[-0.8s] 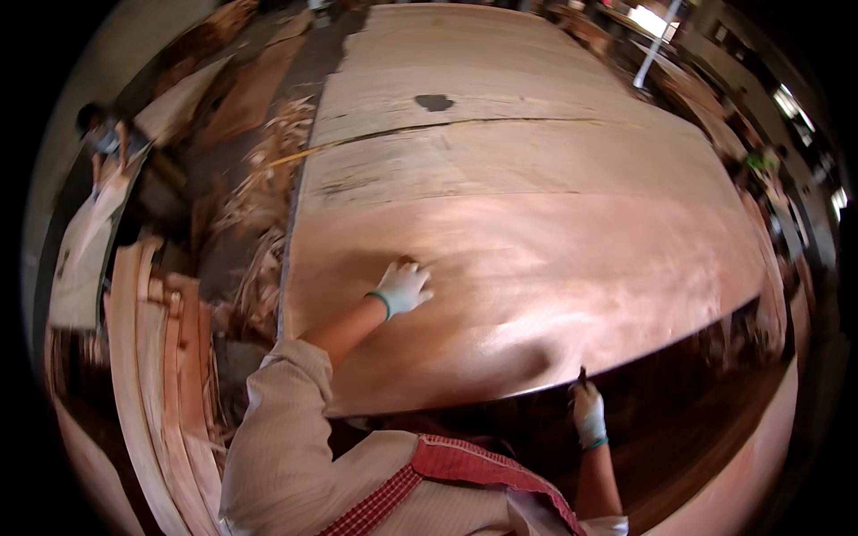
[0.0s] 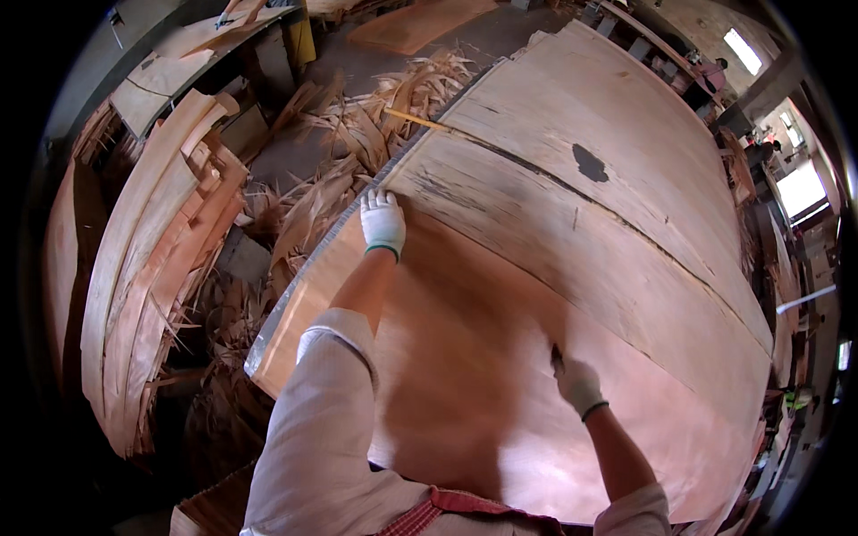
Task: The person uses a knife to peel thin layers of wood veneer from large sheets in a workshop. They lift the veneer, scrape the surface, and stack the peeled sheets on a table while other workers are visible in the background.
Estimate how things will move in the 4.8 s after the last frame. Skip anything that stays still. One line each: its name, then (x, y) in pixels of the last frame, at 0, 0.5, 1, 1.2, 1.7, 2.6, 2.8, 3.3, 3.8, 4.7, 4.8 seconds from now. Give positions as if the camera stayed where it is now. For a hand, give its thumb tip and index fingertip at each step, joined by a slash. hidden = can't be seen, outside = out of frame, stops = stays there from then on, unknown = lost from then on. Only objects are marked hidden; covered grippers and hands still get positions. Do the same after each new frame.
small dark knife: (558, 359) (384, 192) (527, 278) (574, 314) (639, 354) (716, 417) (718, 420) (730, 433) (741, 448) (756, 430) (753, 435)
left hand: (400, 208)/(387, 192) (390, 205)/(376, 187) (463, 240)/(461, 214) (504, 273)/(508, 250) (622, 357)/(626, 337) (688, 401)/(693, 388) (692, 402)/(697, 389) (721, 432)/(728, 422) (727, 440)/(732, 431) (730, 442)/(729, 440) (730, 446)/(731, 443)
right hand: (551, 361)/(554, 357) (395, 196)/(399, 198) (531, 283)/(531, 286) (582, 320)/(582, 323) (644, 362)/(640, 359) (714, 418)/(712, 415) (722, 424)/(720, 423) (731, 436)/(729, 433) (741, 448)/(741, 445) (751, 436)/(753, 431) (752, 438)/(753, 433)

